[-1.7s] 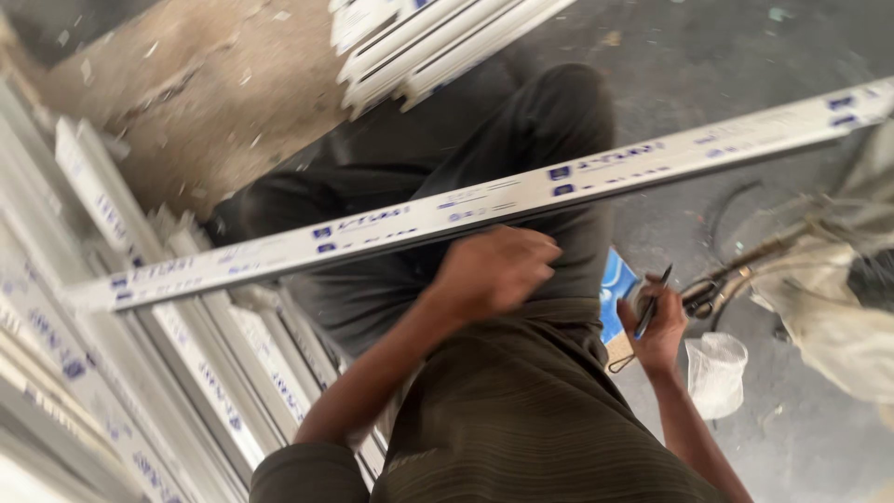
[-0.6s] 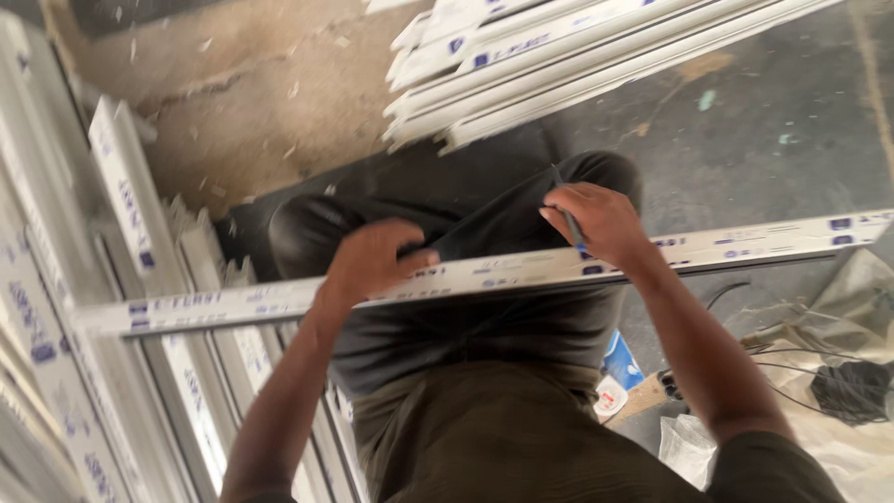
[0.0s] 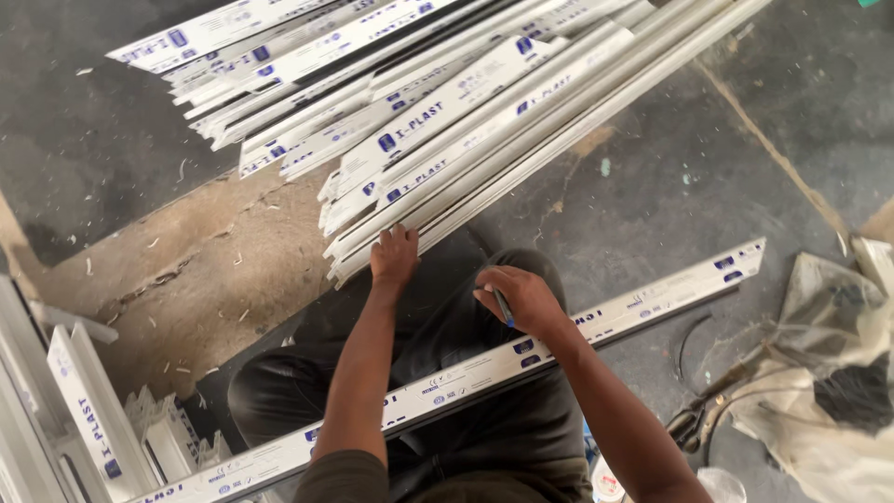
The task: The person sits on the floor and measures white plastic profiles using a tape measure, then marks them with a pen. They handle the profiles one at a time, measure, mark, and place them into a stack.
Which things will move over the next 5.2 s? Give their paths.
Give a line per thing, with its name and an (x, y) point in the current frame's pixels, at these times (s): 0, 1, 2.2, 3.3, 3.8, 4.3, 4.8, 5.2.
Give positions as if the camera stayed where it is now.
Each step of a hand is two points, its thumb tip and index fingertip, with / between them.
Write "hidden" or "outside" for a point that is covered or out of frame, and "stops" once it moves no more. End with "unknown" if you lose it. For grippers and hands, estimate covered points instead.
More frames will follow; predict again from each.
pen with blue end: (500, 303) (475, 123) (451, 270) (463, 267) (466, 265) (464, 270) (457, 279) (513, 285)
white plastic profile with split lettering: (468, 380) (468, 380) (468, 380) (408, 358) (407, 360) (406, 362) (449, 319) (401, 383)
white I-PLAST profile with black seal: (559, 140) (354, 261) (356, 367) (359, 367) (360, 368) (354, 374) (356, 376) (389, 351)
left hand: (418, 253)/(411, 229) (6, 405)/outside (99, 434)/(55, 473) (93, 439)/(71, 444) (90, 442)/(67, 451) (85, 444)/(62, 447) (78, 439)/(53, 449) (55, 459)/(39, 454)
right hand: (476, 293)/(482, 281) (482, 191)/(472, 148) (444, 300)/(436, 268) (458, 294)/(444, 272) (461, 294)/(447, 270) (459, 297)/(442, 272) (450, 308)/(442, 277) (490, 283)/(480, 272)

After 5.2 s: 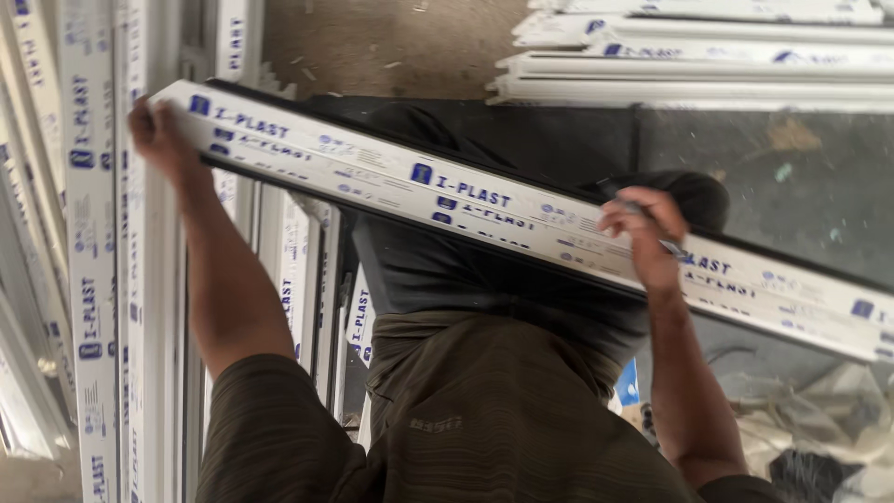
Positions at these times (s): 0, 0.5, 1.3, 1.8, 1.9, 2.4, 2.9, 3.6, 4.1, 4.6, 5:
pen with blue end: (650, 228) (595, 256) (590, 256) (592, 257) (592, 257) (597, 258) (595, 256) (594, 256) (597, 255) (603, 255) (604, 249)
left hand: (151, 81)/(137, 67) (145, 83)/(138, 76) (145, 84)/(137, 76) (147, 87)/(140, 78) (147, 87)/(140, 79) (150, 87)/(143, 80) (148, 87)/(142, 78) (149, 88)/(144, 80) (149, 90)/(144, 81) (150, 88)/(140, 77) (139, 96)/(139, 73)
right hand: (630, 212)/(627, 196) (556, 240)/(560, 232) (557, 237)/(559, 232) (558, 238)/(560, 233) (558, 237)/(560, 232) (558, 239)/(560, 235) (557, 241)/(560, 237) (558, 240)/(560, 236) (561, 237)/(562, 233) (569, 227)/(569, 219) (570, 225)/(571, 215)

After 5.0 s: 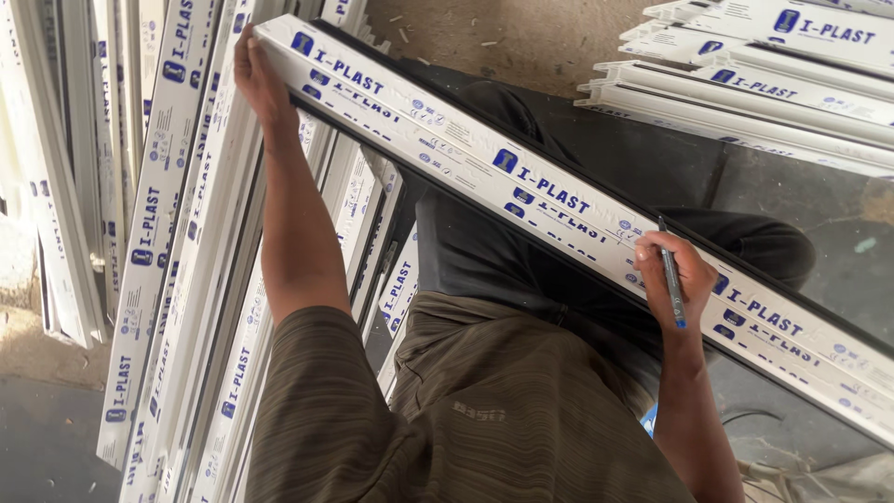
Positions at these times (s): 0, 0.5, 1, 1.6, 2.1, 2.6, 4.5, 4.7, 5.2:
pen with blue end: (670, 279) (676, 275) (676, 274) (670, 273) (666, 274) (707, 181) hidden (754, 276) (648, 223)
white plastic profile with split lettering: (573, 240) (583, 242) (583, 241) (579, 237) (571, 230) (568, 237) (605, 267) stops
white I-PLAST profile with black seal: (591, 212) (573, 214) (573, 213) (587, 211) (600, 210) (615, 206) (807, 215) (780, 173) (734, 166)
left hand: (245, 21)/outside (251, 27)/(255, 3) (251, 25)/(258, 7) (261, 32)/(253, 12) (574, 251)/(618, 177) (562, 263)/(600, 191) (600, 185)/(598, 120) (613, 171)/(612, 110) (636, 174)/(614, 140)
right hand: (640, 246)/(643, 237) (643, 243)/(647, 234) (642, 244)/(648, 233) (639, 244)/(642, 235) (637, 245)/(641, 235) (679, 161)/(694, 144) outside (724, 234)/(740, 219) (632, 209)/(644, 195)

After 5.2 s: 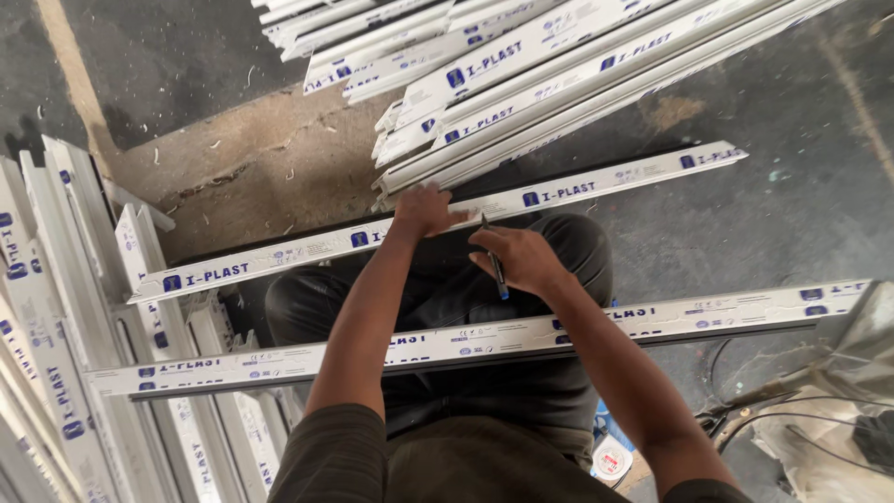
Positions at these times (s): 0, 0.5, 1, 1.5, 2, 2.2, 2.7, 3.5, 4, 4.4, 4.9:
pen with blue end: (494, 258) (494, 269) (497, 259) (615, 122) (557, 183) (529, 232) (510, 246) (498, 254) (492, 265) (499, 262) (486, 273)
white plastic profile with split lettering: (482, 340) (482, 340) (482, 340) (482, 340) (482, 340) (482, 340) (482, 340) (436, 320) (446, 318) (450, 316) (462, 311)
white I-PLAST profile with black seal: (468, 214) (412, 229) stops
white I-PLAST profile with black seal: (594, 98) (601, 100) (590, 104) (543, 159) (447, 244) (436, 275) (403, 306) (366, 335) (359, 343) (363, 340) (426, 292)
left hand: (475, 217)/(445, 201) (423, 178)/(422, 182) (429, 158)/(417, 156) (319, 210)/(288, 211) (191, 267)/(170, 267) (237, 247)/(233, 245) (251, 277)/(227, 272) (135, 324)/(112, 327) (137, 325)/(117, 324) (133, 325)/(113, 325) (212, 294)/(168, 291)
right hand: (474, 258)/(475, 241) (475, 262)/(476, 247) (476, 249)/(479, 227) (579, 145)/(610, 81) (540, 214)/(532, 162) (512, 254)/(509, 209) (489, 271)/(485, 231) (477, 280)/(479, 243) (466, 285)/(474, 253) (472, 281)/(477, 248) (464, 290)/(466, 256)

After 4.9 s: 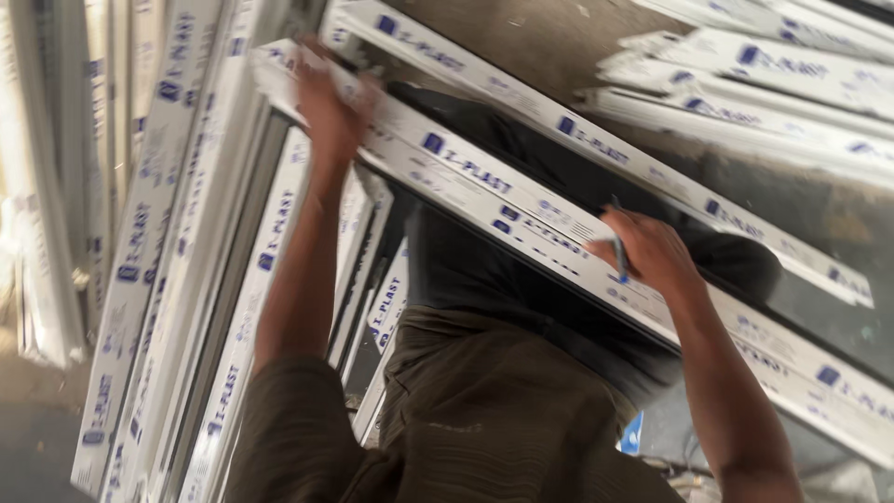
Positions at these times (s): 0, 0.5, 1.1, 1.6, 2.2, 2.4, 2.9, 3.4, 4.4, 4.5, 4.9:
pen with blue end: (617, 247) (618, 239) (654, 305) (621, 295) (623, 297) (622, 297) (659, 298) (685, 331) (700, 299) (696, 308) (689, 315)
white plastic profile with split lettering: (566, 263) (553, 255) (546, 256) (543, 261) (541, 263) (540, 263) (541, 261) (552, 256) (573, 247) (566, 245) (556, 246)
white I-PLAST profile with black seal: (577, 225) (574, 228) (565, 230) (564, 234) (562, 235) (562, 236) (563, 234) (568, 228) (582, 216) (578, 217) (575, 219)
left hand: (377, 77)/(346, 41) (535, 269)/(563, 196) (526, 268)/(552, 197) (525, 273)/(551, 201) (527, 275)/(550, 203) (527, 275)/(549, 202) (528, 273)/(549, 200) (535, 266)/(565, 196) (547, 251)/(580, 189) (546, 252)/(581, 190) (546, 243)/(578, 192)
right hand: (588, 247)/(607, 221) (589, 230)/(595, 220) (624, 271)/(629, 263) (590, 272)/(600, 270) (590, 273)/(598, 273) (590, 271)/(597, 273) (613, 265)/(618, 261) (646, 330)/(685, 289) (669, 308)/(701, 269) (666, 311)/(696, 268) (664, 326)/(697, 278)

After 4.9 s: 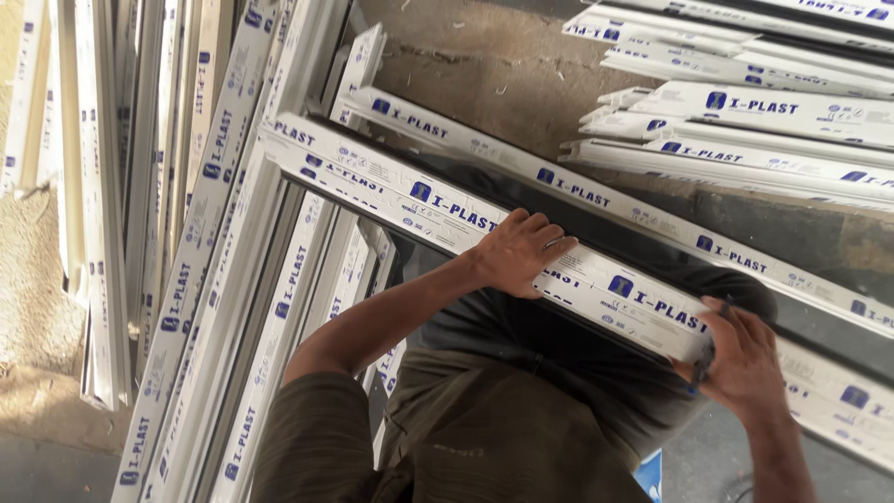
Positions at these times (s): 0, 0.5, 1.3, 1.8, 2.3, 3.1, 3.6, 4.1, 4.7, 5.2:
pen with blue end: (705, 356) hidden hidden (577, 127) outside (633, 236) (734, 164) outside (654, 264) (609, 248)
white plastic profile with split lettering: (562, 289) (595, 214) (541, 111) outside hidden hidden hidden hidden hidden hidden
white I-PLAST profile with black seal: (612, 204) (612, 204) (612, 204) (612, 204) (612, 204) (618, 208) (702, 121) outside hidden hidden
white I-PLAST profile with black seal: (576, 263) (619, 196) (567, 90) outside hidden hidden hidden hidden hidden hidden
left hand: (547, 286)/(572, 237) (529, 147)/(580, 110) (493, 48)/(507, 14) (546, 252)/(541, 240) (549, 248)/(543, 231) (525, 215)/(521, 197) (534, 222)/(528, 204) (547, 230)/(541, 211) (539, 212)/(533, 195) (533, 284)/(527, 247)
right hand: (682, 369)/(709, 317) (740, 390)/(804, 358) (641, 277)/(678, 248) (561, 134)/(584, 97) outside (611, 233)/(623, 216) (706, 168)/(736, 126) outside (624, 243)/(636, 226) (582, 230)/(591, 209)

